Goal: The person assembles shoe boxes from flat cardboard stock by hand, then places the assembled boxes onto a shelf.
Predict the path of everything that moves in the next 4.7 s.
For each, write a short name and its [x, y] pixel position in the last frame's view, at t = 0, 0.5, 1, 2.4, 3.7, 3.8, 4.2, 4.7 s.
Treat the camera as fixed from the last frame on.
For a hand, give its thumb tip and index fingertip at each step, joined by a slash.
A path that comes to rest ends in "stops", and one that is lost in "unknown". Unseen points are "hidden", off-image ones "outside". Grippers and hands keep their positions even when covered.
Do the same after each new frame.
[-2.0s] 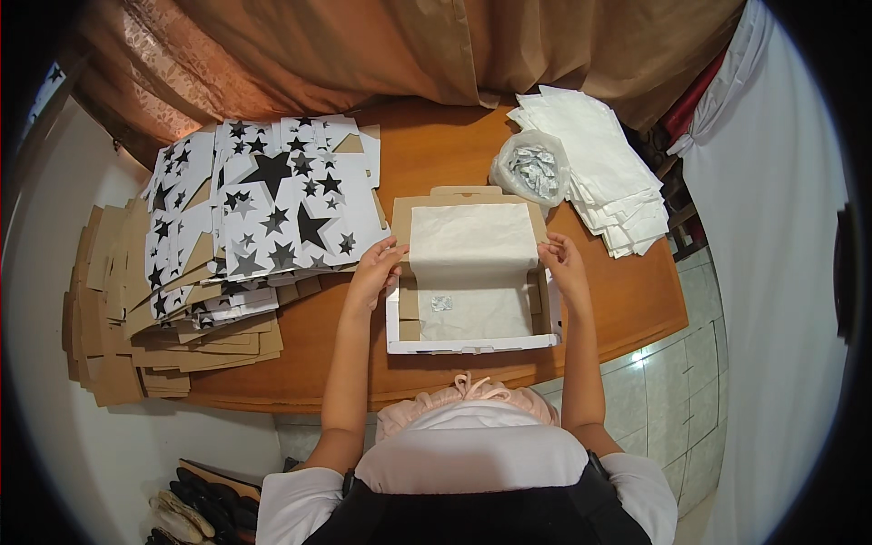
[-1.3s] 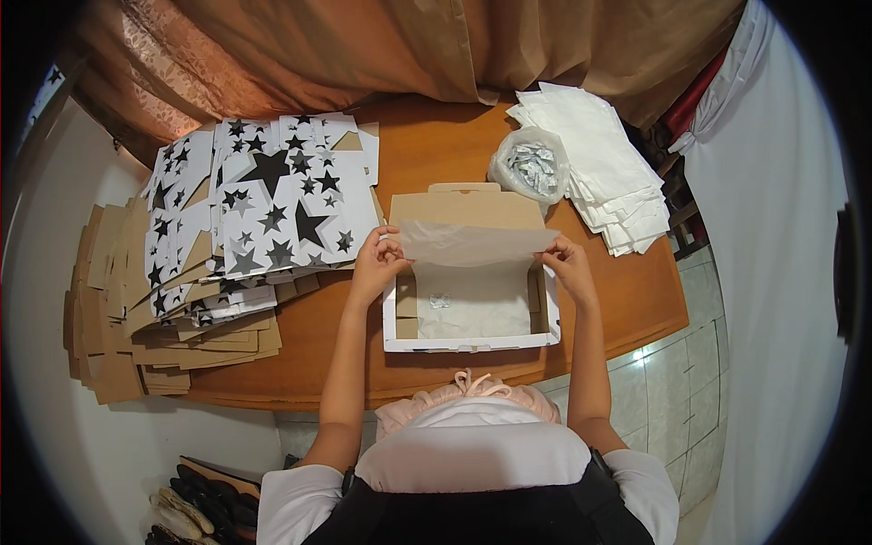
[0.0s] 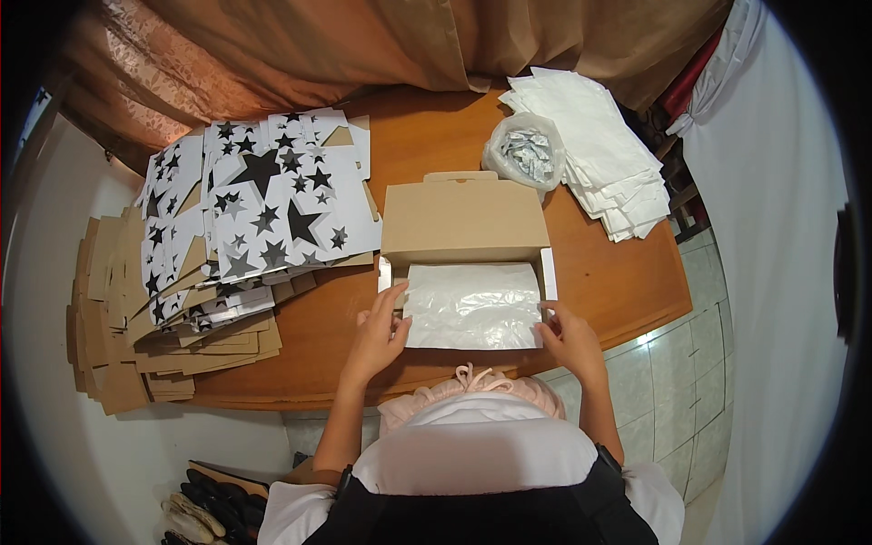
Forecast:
star-patterned shoe box: [467, 267] [467, 267] [467, 267] [453, 253] [455, 266] stops
white tissue paper sheet: [471, 305] [472, 289] [469, 295] [457, 277] hidden hidden hidden hidden
left hand: [408, 321]/[406, 286] [416, 309]/[406, 274] [419, 308]/[415, 289] [335, 240]/[365, 231] [448, 324]/[436, 314] [451, 323]/[439, 310] [454, 335]/[449, 319] [451, 338]/[451, 324]
right hand: [541, 328]/[547, 308] [543, 298]/[545, 276] [538, 310]/[537, 294] [557, 216]/[534, 207] [495, 305]/[492, 280] [495, 303]/[491, 277] [495, 304]/[491, 281] [504, 302]/[489, 284]

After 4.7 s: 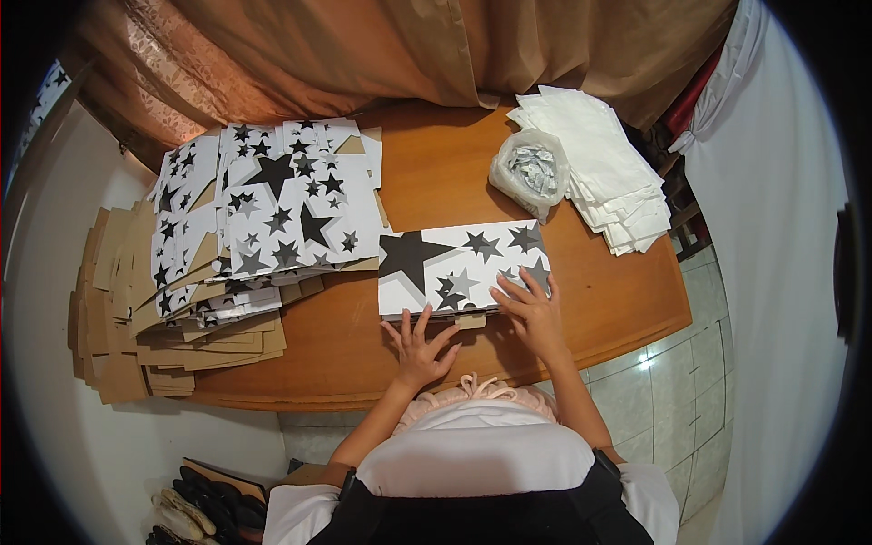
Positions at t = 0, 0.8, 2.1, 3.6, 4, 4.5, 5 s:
left hand: [454, 345]/[455, 331] [443, 322]/[443, 308] [455, 321]/[456, 312] [472, 283]/[469, 244] [547, 322]/[564, 271] [518, 317]/[538, 244] [526, 308]/[539, 232]
right hand: [508, 310]/[493, 292] [476, 323]/[470, 307] [473, 316]/[470, 305] [539, 254]/[540, 231] [578, 299]/[575, 281] [547, 304]/[547, 281] [560, 280]/[544, 252]

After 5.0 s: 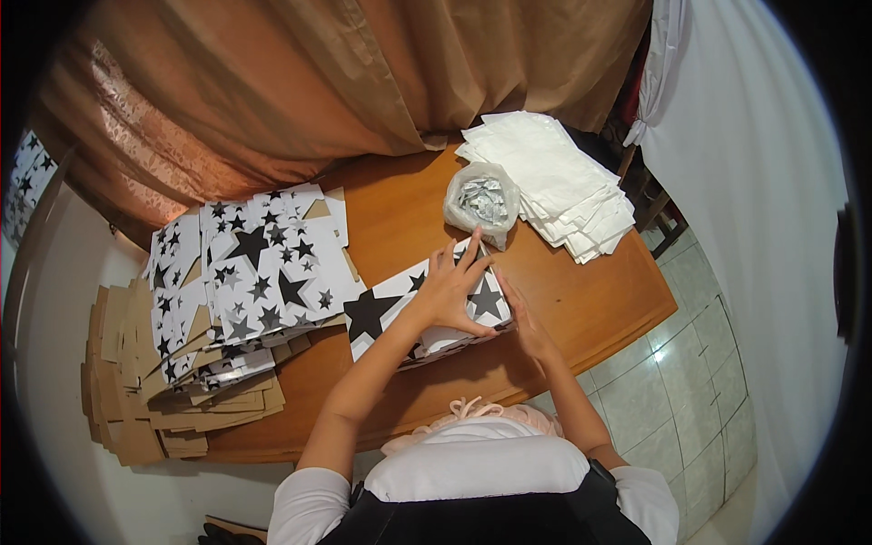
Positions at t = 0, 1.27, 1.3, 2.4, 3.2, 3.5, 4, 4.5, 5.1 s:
star-patterned shoe box: [426, 308] [281, 329] [270, 330] hidden hidden hidden hidden hidden hidden
left hand: [490, 333]/[490, 260] [324, 373]/[306, 254] [311, 373]/[293, 254] unknown
right hand: [518, 300]/[501, 277] [388, 301]/[326, 312] [374, 305]/[309, 314] unknown

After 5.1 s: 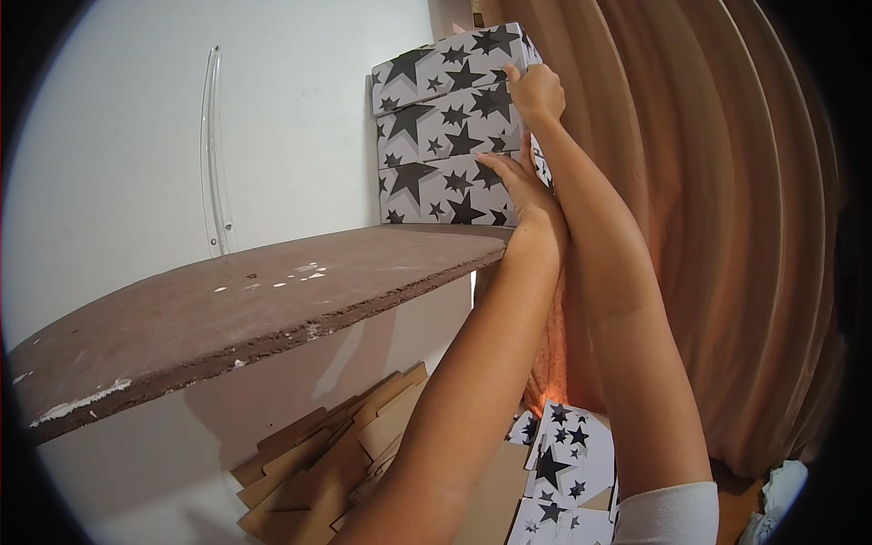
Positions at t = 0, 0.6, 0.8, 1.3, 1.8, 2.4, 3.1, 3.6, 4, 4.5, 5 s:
star-patterned shoe box: [451, 68] [460, 65] [463, 63] [464, 63] [466, 64] stops
star-patterned cardboard box blank: [634, 498] [634, 498] [634, 498] [634, 498] [634, 498] [634, 498] [634, 498] [651, 530] [666, 524] [716, 502] [728, 535]
left hand: [533, 200]/[525, 159] [535, 207]/[527, 158] [538, 202]/[522, 160] [529, 207]/[519, 162] [524, 204]/[520, 153] [573, 231]/[583, 172] outside/[614, 540] outside outside [722, 542]/[723, 537] outside
right hand: [505, 67]/[523, 83] [506, 73]/[521, 79] [516, 87]/[525, 76] [507, 98]/[523, 73] [507, 98]/[525, 74] [585, 249]/[591, 204] outside outside unknown

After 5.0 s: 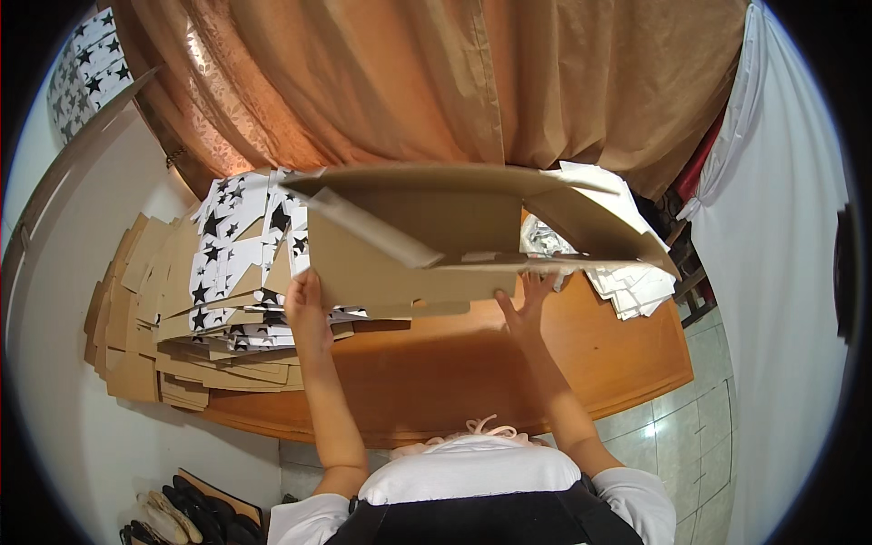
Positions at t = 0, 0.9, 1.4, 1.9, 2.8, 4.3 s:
star-patterned cardboard box blank: [463, 238] [500, 309] [469, 334] [474, 331] [477, 332] [493, 315]
left hand: [311, 271]/[317, 269] [427, 368]/[405, 352] [395, 368]/[384, 332] [387, 359]/[386, 314] [414, 354]/[394, 316] [408, 354]/[393, 318]
right hand: [496, 293]/[553, 261] [533, 335]/[582, 319] [520, 363]/[542, 326] [548, 353]/[550, 325] [548, 351]/[555, 325] [579, 352]/[590, 324]

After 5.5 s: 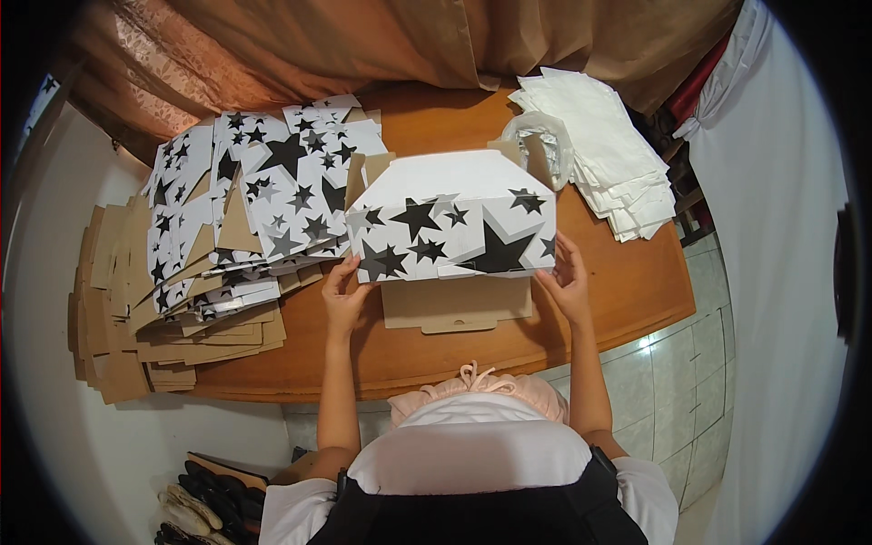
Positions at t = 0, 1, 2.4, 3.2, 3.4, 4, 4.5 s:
star-patterned cardboard box blank: [455, 236] [457, 243] [464, 277] [455, 273] [456, 276] [459, 282] [460, 282]
left hand: [371, 283]/[358, 261] [405, 301]/[377, 281] [393, 317]/[384, 290] [391, 316]/[353, 282] [394, 317]/[335, 286] [393, 317]/[333, 283] [394, 317]/[393, 283]
right hand: [540, 272]/[556, 230] [526, 292]/[543, 266] [533, 313]/[536, 272] [493, 232]/[509, 182] [519, 233]/[526, 192] [521, 277]/[517, 260] [520, 279]/[516, 262]

